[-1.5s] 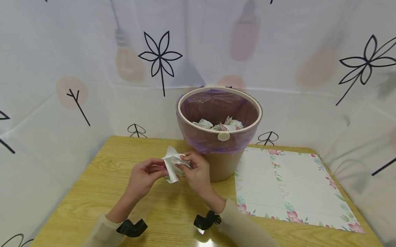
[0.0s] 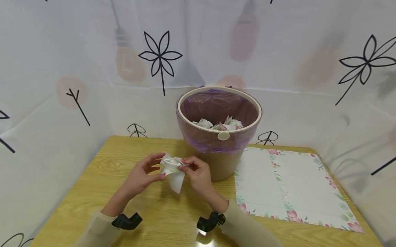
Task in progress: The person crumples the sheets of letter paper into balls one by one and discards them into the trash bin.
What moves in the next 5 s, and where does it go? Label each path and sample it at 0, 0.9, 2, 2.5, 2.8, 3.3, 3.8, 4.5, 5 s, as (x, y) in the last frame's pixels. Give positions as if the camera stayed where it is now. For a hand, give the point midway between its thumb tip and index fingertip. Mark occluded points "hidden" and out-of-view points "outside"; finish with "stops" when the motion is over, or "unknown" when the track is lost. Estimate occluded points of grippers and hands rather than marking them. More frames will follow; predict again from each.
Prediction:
left hand: (171, 165) (175, 167) (175, 167) (175, 163) (174, 163) (172, 167) (173, 175) (175, 168) (173, 166)
right hand: (185, 166) (183, 165) (181, 169) (178, 165) (177, 164) (181, 160) (181, 162) (181, 167) (178, 163)

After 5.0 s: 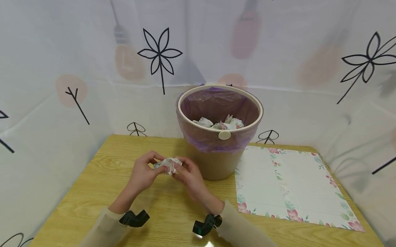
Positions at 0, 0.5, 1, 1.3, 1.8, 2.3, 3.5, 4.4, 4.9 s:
floral letter paper: (168, 165) (174, 164) (174, 165) (178, 163) (179, 163) (176, 164) (177, 168) (183, 164) (182, 167)
left hand: (173, 165) (175, 166) (182, 167) (183, 165) (183, 166) (181, 164) (175, 174) (180, 168) (181, 171)
right hand: (179, 163) (180, 162) (187, 160) (188, 160) (189, 158) (189, 161) (187, 167) (188, 166) (189, 169)

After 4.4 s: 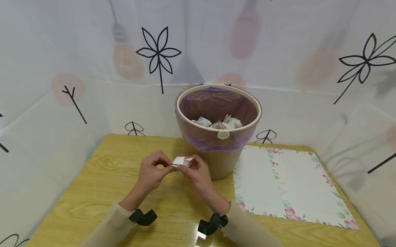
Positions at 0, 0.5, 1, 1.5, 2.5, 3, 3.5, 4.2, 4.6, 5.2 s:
floral letter paper: (181, 163) (181, 166) (184, 168) (196, 172) (247, 165) (264, 154) (279, 132) (272, 107) (256, 105) (241, 102)
left hand: (179, 167) (180, 171) (183, 173) (180, 150) (188, 106) (190, 110) stops
right hand: (187, 165) (188, 169) (190, 169) (204, 173) (257, 164) (275, 152) (290, 130) (278, 103) (260, 99) (242, 97)

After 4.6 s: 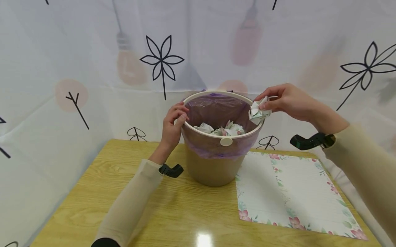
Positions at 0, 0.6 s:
floral letter paper: (259, 111) (244, 108)
right hand: (263, 105) (244, 103)

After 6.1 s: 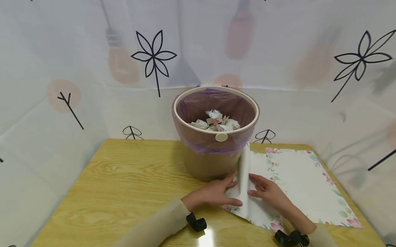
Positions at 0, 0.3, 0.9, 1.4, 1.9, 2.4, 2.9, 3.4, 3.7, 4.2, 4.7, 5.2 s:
floral letter paper: (254, 187) (252, 188) (251, 190) (251, 191) (249, 186) (250, 183) (253, 177) (259, 173) (258, 172) (255, 177) (257, 178) (259, 176)
left hand: (245, 186) (246, 191) (247, 197) (244, 202) (242, 199) (247, 195) (248, 188) (257, 196) (256, 187) (254, 178) (257, 179) (258, 183)
right hand: (254, 183) (253, 182) (252, 180) (256, 178) (252, 186) (249, 188) (257, 190) (265, 185) (264, 184) (265, 185) (265, 187) (266, 181)

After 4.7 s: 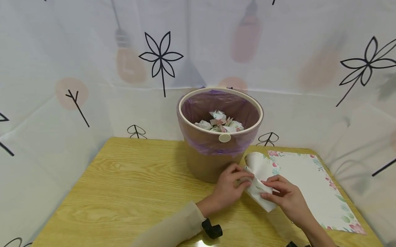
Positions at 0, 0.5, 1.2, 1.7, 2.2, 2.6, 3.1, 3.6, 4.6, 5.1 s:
floral letter paper: (260, 180) (261, 178) (258, 182) (257, 185) (256, 183) (254, 181) (253, 184) (255, 180) (254, 180) (251, 177)
left hand: (259, 181) (261, 185) (258, 194) (254, 185) (259, 183) (258, 181) (258, 183) (258, 178) stops
right hand: (267, 189) (269, 183) (266, 179) (264, 182) (263, 185) (264, 182) (261, 184) (266, 182) (268, 184) (265, 183)

